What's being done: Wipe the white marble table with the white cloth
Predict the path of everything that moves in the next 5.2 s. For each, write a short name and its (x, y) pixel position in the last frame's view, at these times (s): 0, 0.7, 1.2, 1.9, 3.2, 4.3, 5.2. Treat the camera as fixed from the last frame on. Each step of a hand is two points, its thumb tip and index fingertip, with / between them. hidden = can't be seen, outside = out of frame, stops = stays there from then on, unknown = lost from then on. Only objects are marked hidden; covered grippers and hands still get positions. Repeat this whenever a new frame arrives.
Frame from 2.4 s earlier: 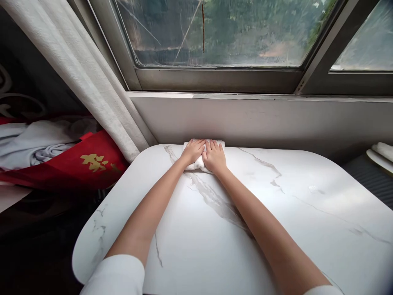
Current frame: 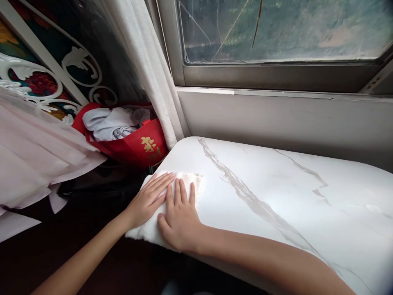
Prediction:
folded white cloth: (166, 206) (204, 151) (209, 164) (227, 225) (279, 249) (282, 170) (338, 265)
left hand: (167, 191)/(177, 176) (205, 142)/(209, 137) (210, 153)/(213, 146) (225, 210)/(233, 189) (281, 234)/(283, 207) (287, 160)/(282, 151) (359, 259)/(339, 217)
right hand: (158, 212)/(169, 183) (203, 143)/(209, 136) (210, 155)/(213, 146) (229, 220)/(226, 191) (280, 245)/(281, 211) (287, 160)/(282, 152) (347, 241)/(327, 212)

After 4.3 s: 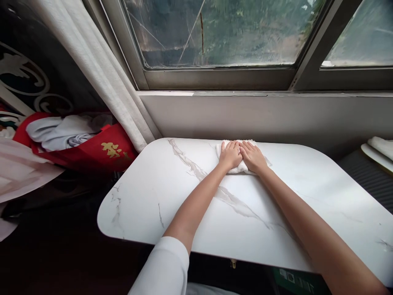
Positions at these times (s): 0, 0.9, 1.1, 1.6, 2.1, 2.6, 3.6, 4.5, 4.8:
folded white cloth: (239, 158) (268, 222) (258, 175) (259, 155) (297, 223) (316, 215) (351, 207) (332, 207) (295, 163)
left hand: (240, 149)/(238, 142) (279, 214)/(270, 187) (263, 166)/(258, 154) (264, 149)/(259, 141) (312, 216)/(299, 190) (327, 207)/(319, 183) (364, 199)/(348, 179) (343, 199)/(335, 180) (301, 156)/(298, 147)
right hand: (241, 149)/(239, 143) (273, 203)/(264, 185) (262, 162)/(256, 154) (265, 147)/(260, 141) (306, 212)/(296, 189) (319, 203)/(308, 183) (360, 197)/(346, 179) (336, 195)/(325, 178) (298, 155)/(294, 146)

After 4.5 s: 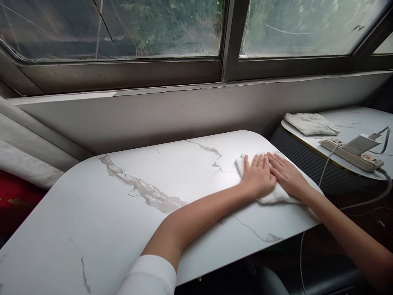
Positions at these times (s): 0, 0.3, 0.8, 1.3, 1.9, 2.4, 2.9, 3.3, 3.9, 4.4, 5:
folded white cloth: (269, 180) (241, 149) (235, 150) (259, 222) (219, 175) (203, 149) (204, 204) (185, 245) (171, 162) (165, 167) (126, 269)
left hand: (273, 172)/(267, 157) (242, 143)/(240, 134) (237, 144)/(232, 135) (268, 220)/(257, 190) (217, 163)/(216, 153) (201, 139)/(202, 134) (207, 189)/(207, 173) (186, 224)/(189, 198) (168, 150)/(171, 144) (164, 156)/(166, 148) (133, 243)/(139, 211)
right hand: (270, 169)/(262, 157) (241, 141)/(238, 134) (237, 143)/(232, 137) (264, 210)/(255, 187) (221, 164)/(217, 153) (205, 141)/(203, 134) (210, 195)/(205, 172) (187, 230)/(184, 200) (169, 153)/(171, 143) (166, 158)/(166, 148) (133, 253)/(131, 214)

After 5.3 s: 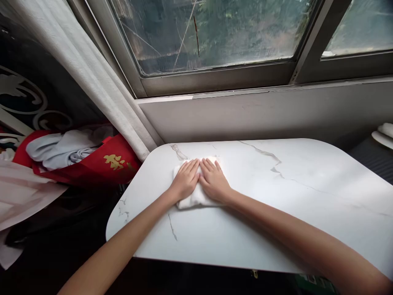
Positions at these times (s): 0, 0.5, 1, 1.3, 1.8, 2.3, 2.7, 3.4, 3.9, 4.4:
folded white cloth: (198, 184) (196, 152) (178, 185) (144, 223) (155, 179) (170, 155) (174, 183) (197, 188) (211, 154) (233, 205)
left hand: (198, 172)/(201, 162) (196, 144)/(199, 139) (178, 173)/(183, 162) (144, 209)/(154, 190) (155, 167)/(161, 159) (170, 147)/(175, 142) (173, 171)/(177, 162) (197, 175)/(197, 164) (210, 146)/(211, 140) (234, 193)/(233, 176)
right hand: (201, 174)/(199, 161) (198, 145)/(200, 138) (179, 175)/(182, 162) (140, 219)/(150, 191) (153, 172)/(159, 158) (170, 150)/(175, 141) (173, 176)/(175, 162) (198, 181)/(196, 164) (212, 150)/(212, 140) (239, 202)/(232, 179)

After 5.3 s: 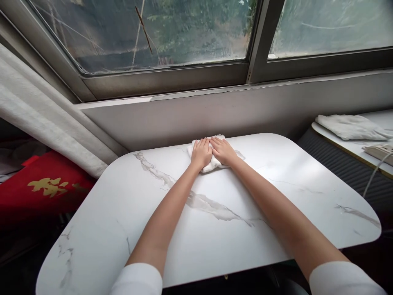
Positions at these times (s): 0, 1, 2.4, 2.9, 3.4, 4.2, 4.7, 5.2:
folded white cloth: (210, 155) (260, 228) (343, 234) (287, 161) (274, 151) (292, 211) (244, 148) (247, 164)
left hand: (209, 147)/(208, 140) (263, 214)/(259, 191) (362, 229)/(330, 195) (287, 149)/(285, 143) (277, 142)/(271, 135) (296, 199)/(288, 180) (244, 140)/(243, 135) (249, 154)/(245, 146)
right hand: (213, 149)/(209, 140) (265, 220)/(259, 194) (352, 227)/(336, 199) (290, 153)/(284, 144) (280, 144)/(272, 136) (298, 206)/(292, 181) (249, 142)/(244, 135) (253, 157)/(247, 148)

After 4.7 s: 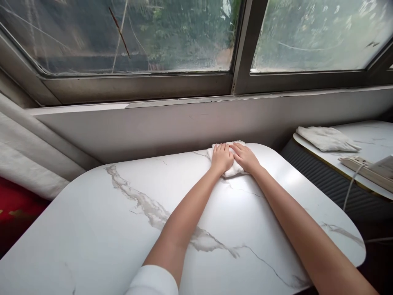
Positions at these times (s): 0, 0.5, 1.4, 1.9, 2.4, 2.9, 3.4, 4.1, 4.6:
folded white cloth: (230, 160) (233, 178) (205, 204) (194, 164) (192, 231) (167, 249) (164, 166) (131, 241) outside
left hand: (230, 152)/(229, 146) (234, 168)/(231, 158) (206, 189)/(206, 175) (191, 155)/(193, 149) (193, 215)/(194, 194) (168, 229)/(174, 203) (161, 154)/(165, 148) (129, 220)/(143, 199) (87, 267)/(105, 232)
right hand: (235, 154)/(230, 147) (238, 171)/(233, 160) (210, 194)/(207, 177) (196, 158)/(194, 149) (197, 222)/(192, 197) (169, 242)/(165, 210) (164, 161)/(166, 152) (130, 239)/(132, 207) (84, 289)/(91, 244)

